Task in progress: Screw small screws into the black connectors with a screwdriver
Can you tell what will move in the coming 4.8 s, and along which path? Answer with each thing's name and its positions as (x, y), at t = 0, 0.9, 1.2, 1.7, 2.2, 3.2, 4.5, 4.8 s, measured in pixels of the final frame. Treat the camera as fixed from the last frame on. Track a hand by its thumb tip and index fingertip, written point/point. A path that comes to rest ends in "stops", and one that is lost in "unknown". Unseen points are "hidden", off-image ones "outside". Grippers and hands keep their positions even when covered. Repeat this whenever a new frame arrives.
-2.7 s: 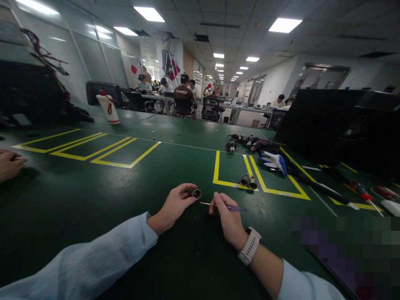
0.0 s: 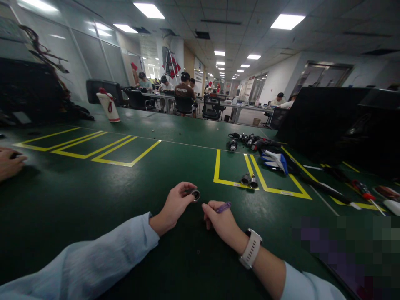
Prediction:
small purple screwdriver: (219, 209) (222, 214) (223, 215) (221, 216) (227, 212) (210, 232) (224, 213) (222, 216)
left hand: (197, 197)/(197, 189) (200, 200)/(203, 194) (200, 199)/(203, 191) (200, 199)/(204, 192) (198, 197)/(202, 189) (196, 198)/(198, 187) (201, 202)/(203, 190) (200, 202)/(201, 193)
right hand: (201, 204)/(204, 220) (206, 200)/(201, 208) (206, 200)/(201, 207) (206, 201)/(201, 210) (207, 199)/(207, 218) (185, 237)/(204, 252) (207, 199)/(206, 210) (205, 201)/(204, 211)

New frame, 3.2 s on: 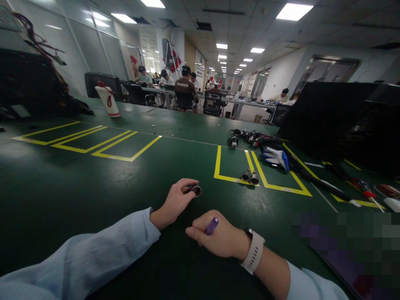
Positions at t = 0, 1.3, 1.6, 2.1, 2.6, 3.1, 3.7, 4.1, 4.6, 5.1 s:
black connector with metal ring: (196, 190) (201, 193) (200, 193) (200, 193) (200, 195) (200, 196) (196, 186) (176, 161) stops
small purple screwdriver: (211, 227) (225, 209) (222, 211) (223, 212) (223, 211) (223, 212) (224, 210) (223, 201) (221, 202) (219, 206)
left hand: (197, 194)/(199, 183) (201, 198)/(203, 186) (201, 197)/(202, 188) (201, 196)/(200, 193) (200, 197)/(200, 195) (200, 195)/(200, 195) (196, 187)/(196, 184) (179, 160)/(177, 157) (177, 158)/(178, 154) (180, 160)/(182, 156)
right hand: (186, 231)/(205, 247) (208, 195)/(207, 205) (206, 196)/(205, 206) (207, 197)/(203, 205) (207, 196)/(204, 207) (206, 196)/(203, 206) (209, 193)/(206, 204) (210, 189)/(206, 199) (208, 190)/(205, 202) (205, 194)/(202, 205)

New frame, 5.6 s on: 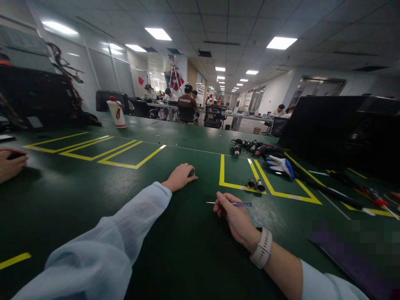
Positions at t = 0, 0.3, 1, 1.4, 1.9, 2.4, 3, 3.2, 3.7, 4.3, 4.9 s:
black connector with metal ring: (191, 172) (202, 196) (204, 210) (203, 207) (204, 209) (205, 200) (206, 197) (207, 199) (206, 198) (204, 193) (205, 196)
small purple screwdriver: (234, 204) (239, 205) (234, 220) (234, 214) (234, 213) (234, 206) (232, 203) (232, 209) (233, 207) (230, 201) (229, 206)
left hand: (197, 178)/(194, 172) (210, 207)/(207, 195) (209, 214)/(207, 216) (210, 213)/(208, 214) (209, 214)/(208, 218) (210, 204)/(211, 205) (211, 203)/(210, 204) (210, 201)/(209, 205) (210, 202)/(210, 204) (207, 196)/(207, 199) (208, 200)/(209, 202)
right hand: (218, 192)/(217, 204) (222, 195)/(221, 204) (215, 207)/(209, 218) (217, 204)/(212, 213) (216, 207)/(211, 217) (216, 197)/(214, 201) (216, 198)/(216, 195) (216, 200)/(213, 198) (216, 199)/(214, 197) (212, 197)/(213, 194) (214, 201)/(211, 201)

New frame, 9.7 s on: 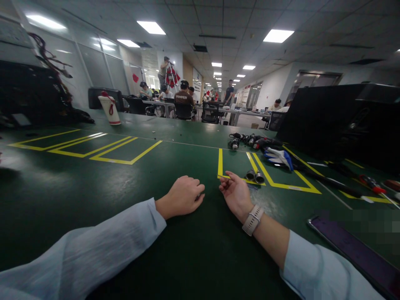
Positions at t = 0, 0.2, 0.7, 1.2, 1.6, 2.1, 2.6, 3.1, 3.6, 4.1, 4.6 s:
black connector with metal ring: hidden hidden hidden (191, 176) (197, 179) (198, 178) (199, 180) (199, 181) (198, 182) stops
small purple screwdriver: (230, 179) (226, 179) (225, 181) (224, 189) (220, 192) (222, 192) (223, 191) (219, 192) (218, 194) (224, 189) (220, 192)
left hand: (203, 196)/(198, 198) (207, 199)/(199, 196) (205, 190)/(196, 190) (198, 179)/(195, 176) (196, 183)/(202, 176) (198, 187)/(202, 172) (200, 188)/(203, 173) (200, 184)/(203, 176) (199, 185)/(203, 177) stops
right hand: (228, 174)/(228, 173) (225, 174)/(224, 175) (223, 176)/(221, 178) (210, 180)/(208, 194) (202, 185)/(203, 199) (204, 184)/(203, 198) (206, 185)/(204, 186) (204, 188)/(201, 185) (204, 189)/(199, 188) (210, 193)/(206, 193) (206, 197)/(202, 198)

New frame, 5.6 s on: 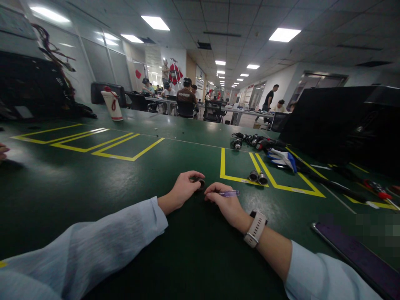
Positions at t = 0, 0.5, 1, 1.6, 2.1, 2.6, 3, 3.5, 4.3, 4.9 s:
right hand: (208, 195)/(205, 197) (215, 189)/(211, 190) (216, 193)/(212, 196) (213, 187)/(209, 188) (211, 187)/(206, 184) (210, 187)/(205, 186) (204, 197)/(199, 198) (209, 201)/(204, 204) (211, 187)/(203, 183) (209, 188)/(200, 181)

